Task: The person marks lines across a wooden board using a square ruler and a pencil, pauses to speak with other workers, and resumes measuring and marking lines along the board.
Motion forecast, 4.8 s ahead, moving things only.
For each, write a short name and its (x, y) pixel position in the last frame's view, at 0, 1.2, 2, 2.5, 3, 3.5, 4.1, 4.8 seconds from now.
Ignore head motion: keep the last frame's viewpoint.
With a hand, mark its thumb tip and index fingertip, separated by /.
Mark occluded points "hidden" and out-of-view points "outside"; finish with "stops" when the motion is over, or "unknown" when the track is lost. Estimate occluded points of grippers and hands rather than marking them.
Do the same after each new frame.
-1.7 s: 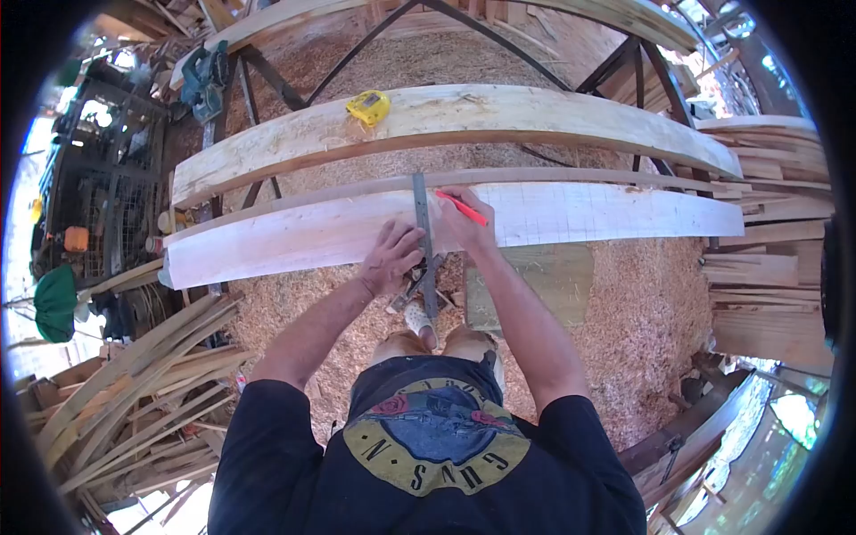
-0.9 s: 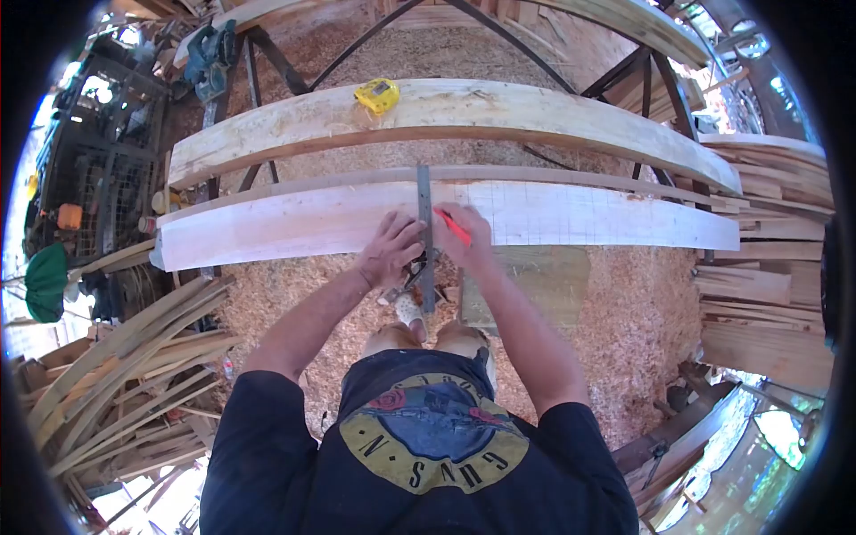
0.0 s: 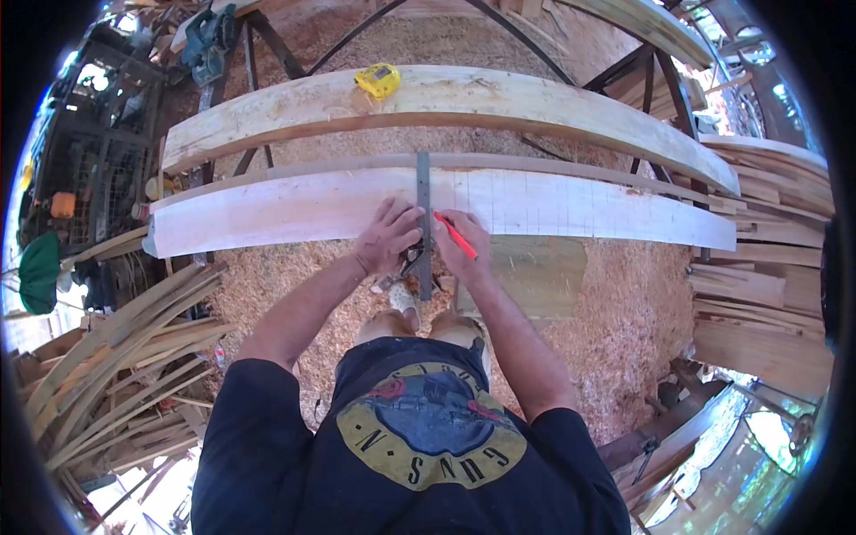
metal combination square: (424, 231) (423, 233) (387, 219) (407, 241) stops
red carpenter pencil: (456, 235) (452, 244) (493, 297) (493, 304) (492, 306) (486, 304) (481, 296) (450, 266)
left hand: (405, 255)/(418, 234) (403, 253)/(417, 234) (399, 225)/(396, 204) (403, 240)/(408, 229) (410, 240)/(415, 232) stops
right hand: (439, 225)/(441, 215) (437, 231)/(438, 222) (477, 286)/(478, 277) (479, 292)/(479, 286) (476, 296)/(475, 290) (471, 294)/(470, 288) (465, 286)/(464, 279) (438, 257)/(443, 245)

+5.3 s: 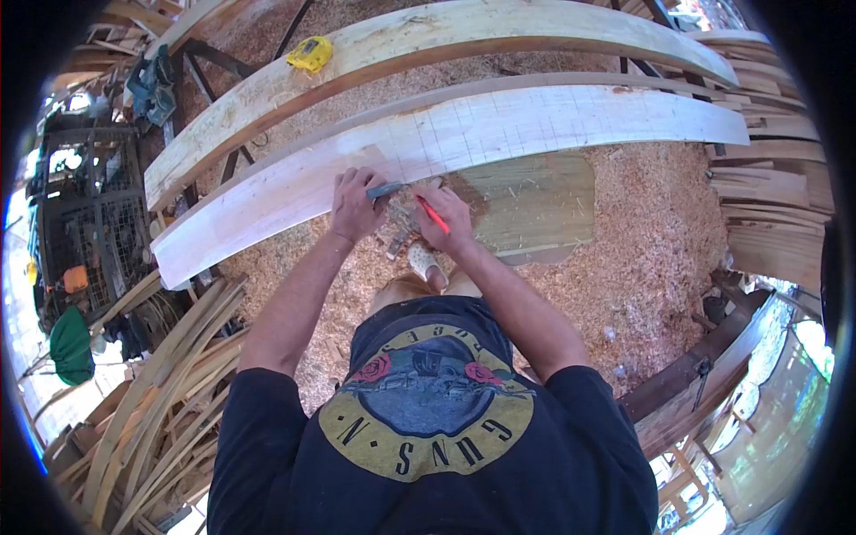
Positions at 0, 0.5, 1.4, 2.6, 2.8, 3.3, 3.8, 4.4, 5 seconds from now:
metal combination square: (387, 195) (386, 194) (384, 195) (367, 198) (380, 196) (384, 194) stops
red carpenter pencil: (433, 214) (438, 216) (431, 212) (486, 256) (483, 260) (491, 263) (488, 258) (482, 253) (486, 250)
left hand: (391, 193)/(387, 187) (392, 191)/(387, 186) (391, 193)/(388, 184) (345, 208)/(349, 198) (363, 211)/(371, 201) (369, 209)/(375, 196) stops
right hand: (418, 205)/(416, 190) (422, 208)/(420, 194) (418, 205)/(416, 192) (466, 247)/(468, 236) (464, 250)/(465, 239) (472, 254)/(473, 244) (468, 250)/(469, 239) (463, 246)/(464, 234) (466, 241)/(467, 231)

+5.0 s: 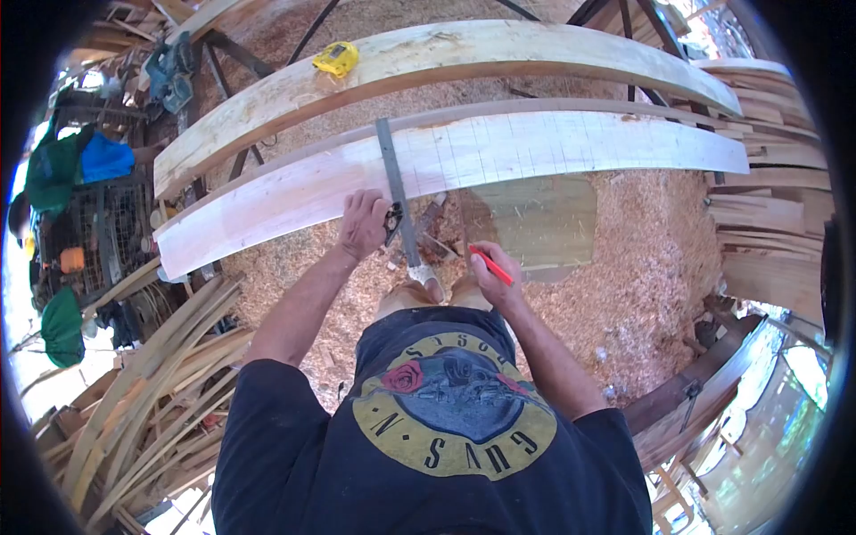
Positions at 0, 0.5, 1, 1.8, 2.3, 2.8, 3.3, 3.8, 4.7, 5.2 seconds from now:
red carpenter pencil: (492, 265) (487, 261) (487, 261) (489, 254) (442, 177) (415, 153) (414, 163) (415, 165) (422, 197) (424, 206)
right hand: (474, 255)/(476, 245) (468, 253)/(469, 242) (470, 253)/(472, 242) (470, 244)/(472, 234) (424, 172)/(421, 161) (400, 147)/(398, 135) (400, 156)/(398, 143) (402, 159)/(398, 146) (410, 192)/(407, 176) (413, 202)/(409, 189)

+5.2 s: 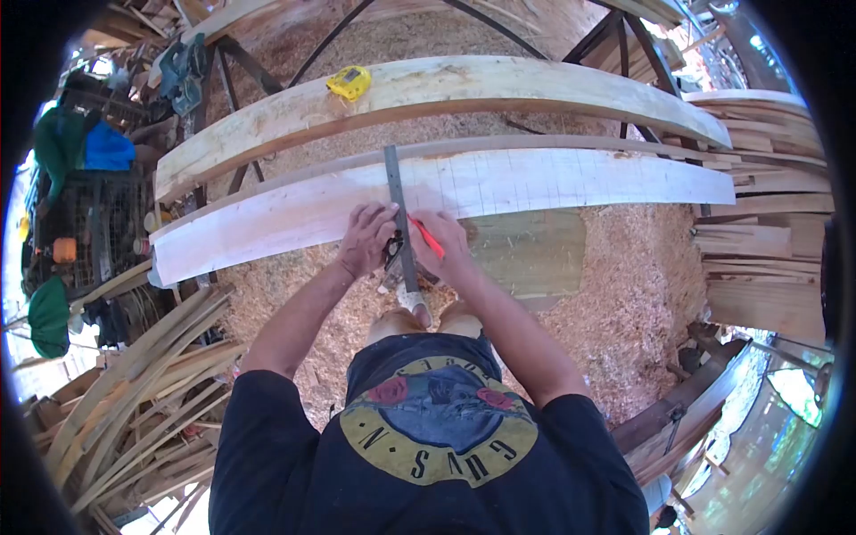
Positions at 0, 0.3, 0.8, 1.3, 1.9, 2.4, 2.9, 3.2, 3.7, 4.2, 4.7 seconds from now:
metal combination square: (400, 226) (399, 225) (400, 225) (327, 205) (525, 328) (540, 344) (482, 320) (424, 355) (331, 345) (334, 330) (361, 311)
red carpenter pencil: (427, 235) (423, 223) (464, 278) (512, 311) hidden hidden (541, 387) (510, 378) (485, 352) (484, 340) (503, 325)
left hand: (390, 241)/(394, 226) (388, 242)/(394, 228) (389, 239)/(392, 226) (343, 207)/(335, 203) (526, 342)/(526, 327) (539, 363)/(542, 347) (478, 337)/(483, 321) (427, 366)/(430, 350) (339, 357)/(338, 342) (343, 343)/(338, 330) (373, 321)/(371, 307)
right hand: (416, 231)/(413, 218) (412, 220)/(411, 207) (449, 273)/(449, 264) (502, 306)/(504, 299) (532, 350)/(532, 347) (520, 403)/(515, 403) (529, 388)/(522, 388) (502, 378)/(492, 387) (476, 358)/(476, 362) (475, 353)/(480, 356) (496, 339)/(492, 345)

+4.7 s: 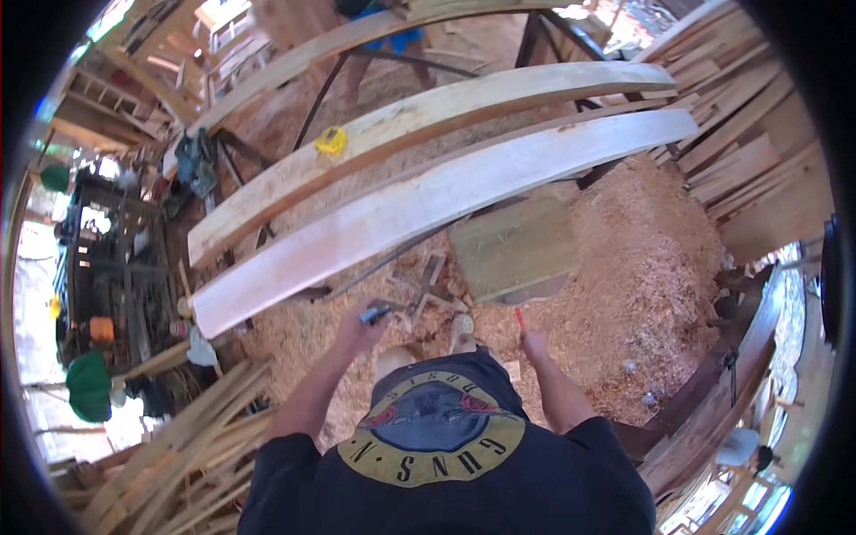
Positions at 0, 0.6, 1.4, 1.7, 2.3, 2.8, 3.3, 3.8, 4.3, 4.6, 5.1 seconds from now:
metal combination square: (376, 312) (375, 260) (391, 247) stops
red carpenter pencil: (520, 318) (513, 266) (504, 296) (500, 293) (490, 288) (468, 282) (428, 261) (426, 262) (433, 262) (427, 259) (432, 263)
left hand: (388, 318)/(384, 307) (381, 268)/(374, 263) (388, 248)/(390, 238) stops
right hand: (518, 333)/(517, 341) (505, 259)/(503, 268) (489, 293)/(483, 291) (485, 291)/(479, 290) (473, 287)/(468, 284) (457, 278)/(453, 269) (417, 259)/(416, 244) (415, 261)/(409, 245) (426, 263)/(420, 249) (416, 257)/(409, 243) (421, 260)/(415, 249)

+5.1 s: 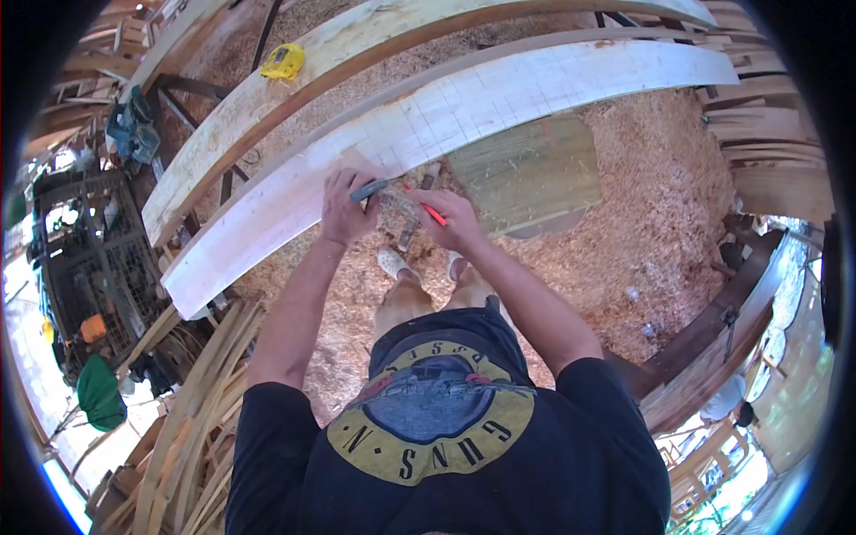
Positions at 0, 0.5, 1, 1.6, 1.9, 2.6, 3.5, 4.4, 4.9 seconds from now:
metal combination square: (373, 193) (374, 194) (324, 226) (358, 197) stops
red carpenter pencil: (433, 214) (451, 220) (477, 252) (471, 253) (468, 251) (465, 247) (437, 207) (358, 151) (361, 166)
left hand: (375, 194)/(378, 182) (375, 192)/(376, 181) (330, 231)/(321, 215) (347, 218)/(351, 200) (349, 214)/(353, 198) (348, 215)/(351, 199) (350, 213)/(353, 189) stops
right hand: (418, 210)/(410, 196) (442, 225)/(436, 207) (467, 253)/(460, 244) (460, 255)/(455, 245) (457, 253)/(453, 239) (454, 249)/(448, 239) (421, 207)/(420, 200) (347, 151)/(337, 135) (345, 161)/(338, 145)

